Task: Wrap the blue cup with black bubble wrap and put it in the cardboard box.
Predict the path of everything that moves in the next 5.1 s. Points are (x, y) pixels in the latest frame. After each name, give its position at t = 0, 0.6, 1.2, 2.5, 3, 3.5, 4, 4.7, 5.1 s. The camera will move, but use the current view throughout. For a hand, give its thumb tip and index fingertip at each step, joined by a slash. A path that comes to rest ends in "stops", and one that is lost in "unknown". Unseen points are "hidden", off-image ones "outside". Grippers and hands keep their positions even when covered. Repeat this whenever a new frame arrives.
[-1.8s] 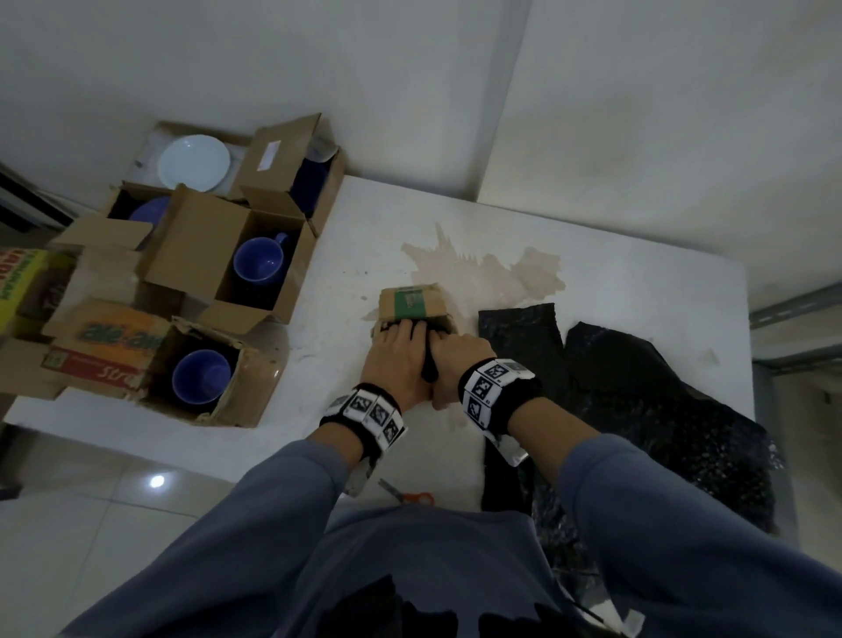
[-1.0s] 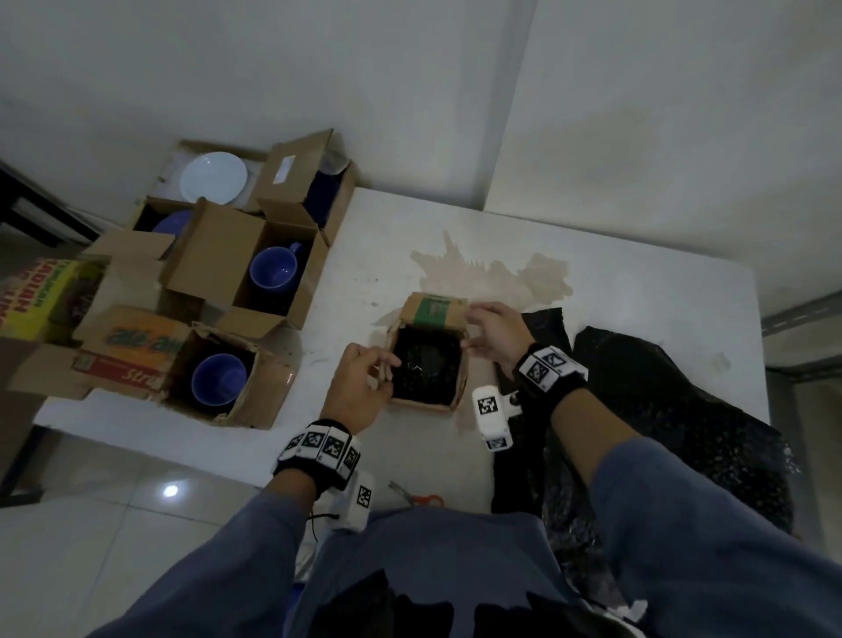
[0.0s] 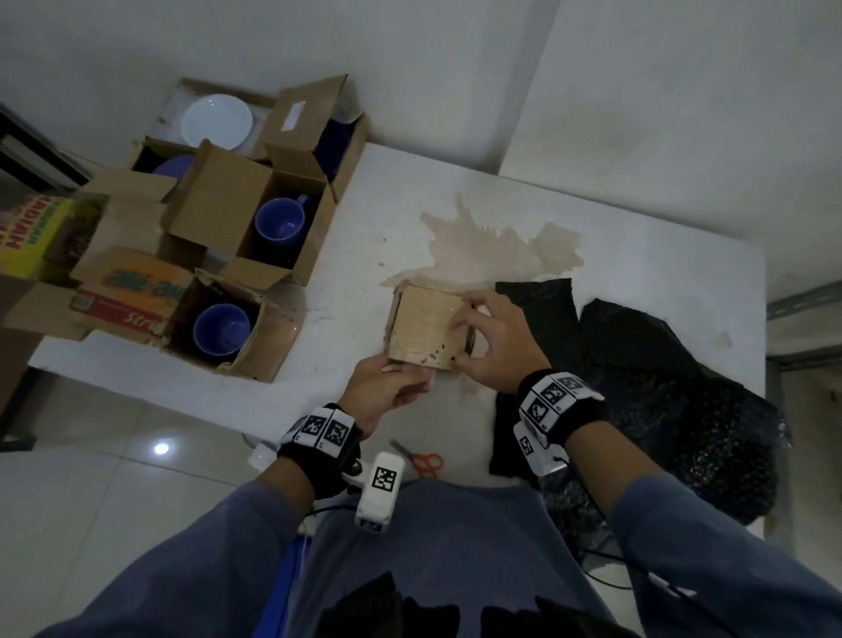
small cardboard box with green-printed flap: (429, 328) (425, 329) (422, 329) (453, 231) (475, 154) stops
left hand: (429, 373)/(425, 361) (422, 379)/(400, 373) (425, 368)/(374, 323) (450, 264)/(459, 222) (469, 181)/(482, 141) unknown
right hand: (458, 355)/(454, 330) (429, 376)/(441, 326) (428, 375)/(441, 325) (461, 273)/(476, 221) (499, 323)/(500, 302) unknown

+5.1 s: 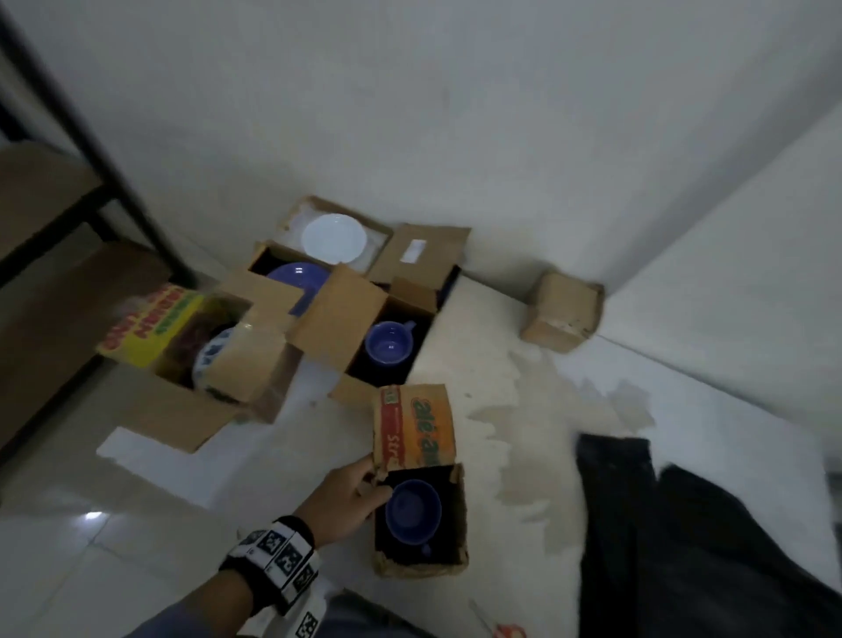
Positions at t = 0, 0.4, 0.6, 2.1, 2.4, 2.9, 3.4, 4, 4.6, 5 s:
cardboard box with orange-printed flap: hidden hidden hidden (562, 424) (590, 429) stops
black bubble wrap sheet: (616, 533) (616, 533) (616, 533) (839, 426) (823, 433) outside (701, 513) (632, 512) (596, 457) (585, 428)

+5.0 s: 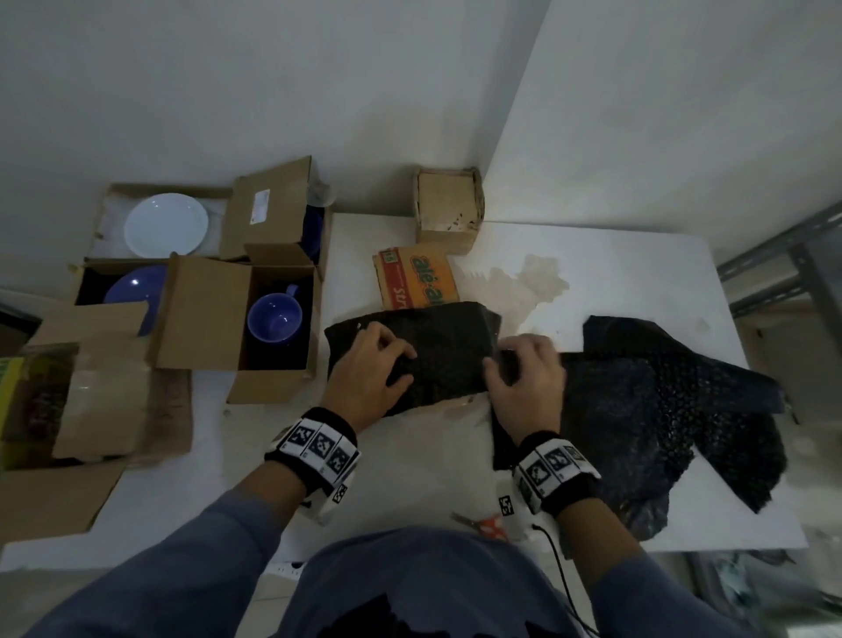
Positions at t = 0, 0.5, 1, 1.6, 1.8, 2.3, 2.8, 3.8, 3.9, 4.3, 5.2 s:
cardboard box with orange-printed flap: (418, 295) (411, 310) (411, 315) (390, 352) (382, 345) (389, 347) (404, 347) (429, 351) stops
black bubble wrap sheet: (421, 355) (418, 370) (434, 376) (441, 376) (439, 381) (442, 385) (447, 387) (444, 371) (442, 370) stops
left hand: (411, 379)/(410, 357) (404, 383)/(417, 368) (417, 383)/(427, 373) (443, 407)/(439, 390) (433, 373)/(442, 354) (429, 380)/(436, 332) (436, 381)/(442, 342) (427, 361)/(432, 349) (425, 364)/(430, 348) (425, 371)/(440, 345) (426, 364)/(439, 346)
right hand: (489, 362)/(501, 347) (470, 362)/(470, 342) (449, 365)/(453, 346) (449, 372)/(441, 350) (470, 375)/(459, 357) (464, 384)/(462, 353) (448, 385)/(458, 370) (460, 365)/(455, 347) (463, 360)/(455, 345) (467, 360)/(458, 347) (458, 365)/(453, 349)

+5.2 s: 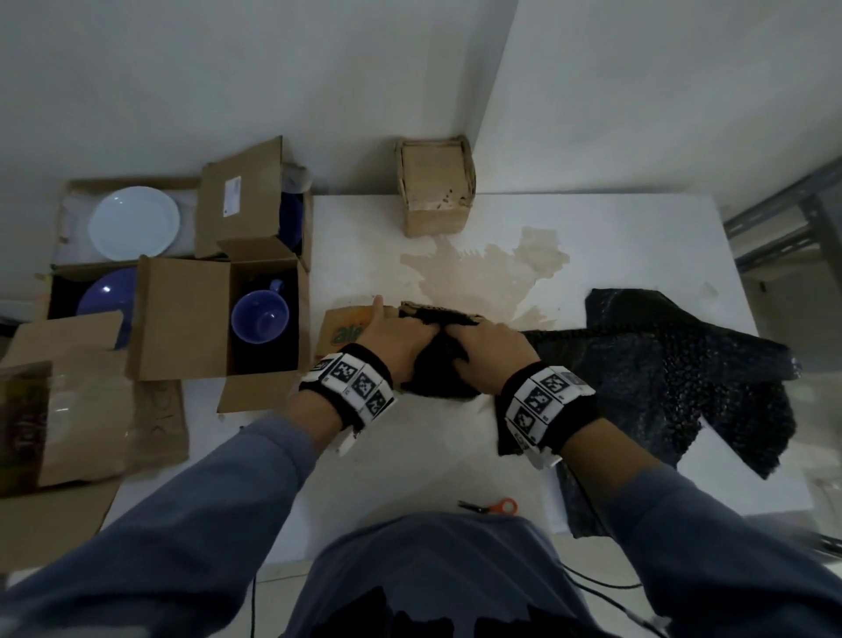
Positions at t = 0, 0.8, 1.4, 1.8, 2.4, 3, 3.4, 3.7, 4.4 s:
cardboard box with orange-printed flap: (429, 342) (434, 349) (442, 353) (451, 354) (444, 353) (437, 349) (460, 345) (470, 360) (475, 363)
black bubble wrap sheet: (438, 355) (451, 357) (443, 365) (451, 365) (443, 365) (439, 346) (440, 352) (453, 354) (455, 348)
left hand: (423, 356)/(435, 335) (458, 372)/(450, 347) (460, 335)/(442, 348) (471, 339)/(470, 358) (454, 338)/(449, 345) (446, 401)/(445, 396) (449, 401)/(452, 397) (430, 391)/(437, 380) (464, 382)/(466, 358)
right hand: (456, 355)/(450, 338) (479, 367)/(480, 348) (472, 369)/(472, 351) (475, 369)/(476, 351) (473, 368)/(477, 348) (505, 368)/(487, 355) (510, 390)/(492, 380) (505, 407)/(486, 406) (507, 408)/(502, 411)

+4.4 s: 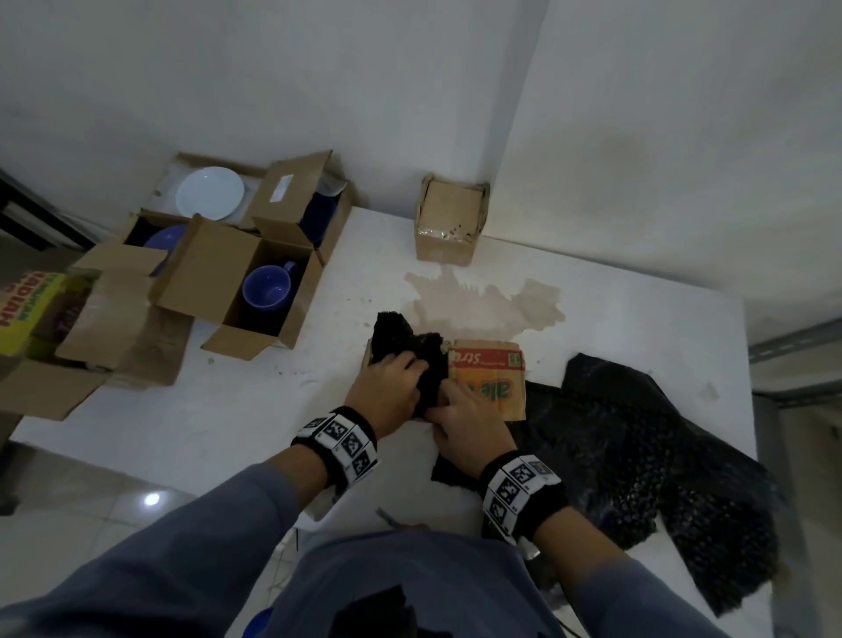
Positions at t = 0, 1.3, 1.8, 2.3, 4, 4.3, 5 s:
black bubble wrap sheet: (410, 358) (407, 363) (412, 363) (409, 362) (410, 383) stops
left hand: (409, 392)/(420, 372) (428, 379)/(431, 360) (426, 376)/(431, 368) (419, 389)/(441, 358) (404, 361)/(403, 360) stops
right hand: (438, 426)/(433, 429) (441, 432)/(430, 430) (438, 431)/(426, 428) (426, 434)/(429, 428) (423, 358)/(424, 358) (411, 376)/(416, 375) (413, 375)/(417, 375)

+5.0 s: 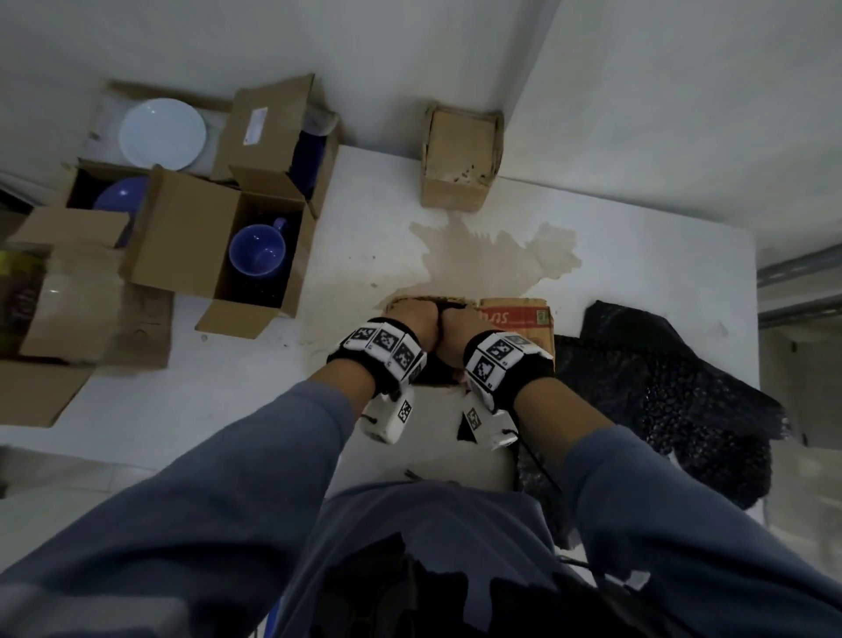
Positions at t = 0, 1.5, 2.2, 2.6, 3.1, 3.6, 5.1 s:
cardboard box with orange-printed flap: (441, 337) (437, 340) (448, 343) (428, 345) (427, 330) (425, 326) (384, 128)
left hand: (427, 325)/(421, 327) (421, 345)/(428, 321) (440, 382)/(442, 330) (391, 320)/(375, 288) (421, 361)/(407, 316) (424, 367)/(430, 306) (372, 173)/(386, 160)
right hand: (437, 339)/(438, 338) (452, 371)/(458, 349) (541, 343)/(576, 317) (412, 404)/(426, 341) (430, 380)/(431, 335) (403, 381)/(431, 330) (394, 191)/(398, 147)

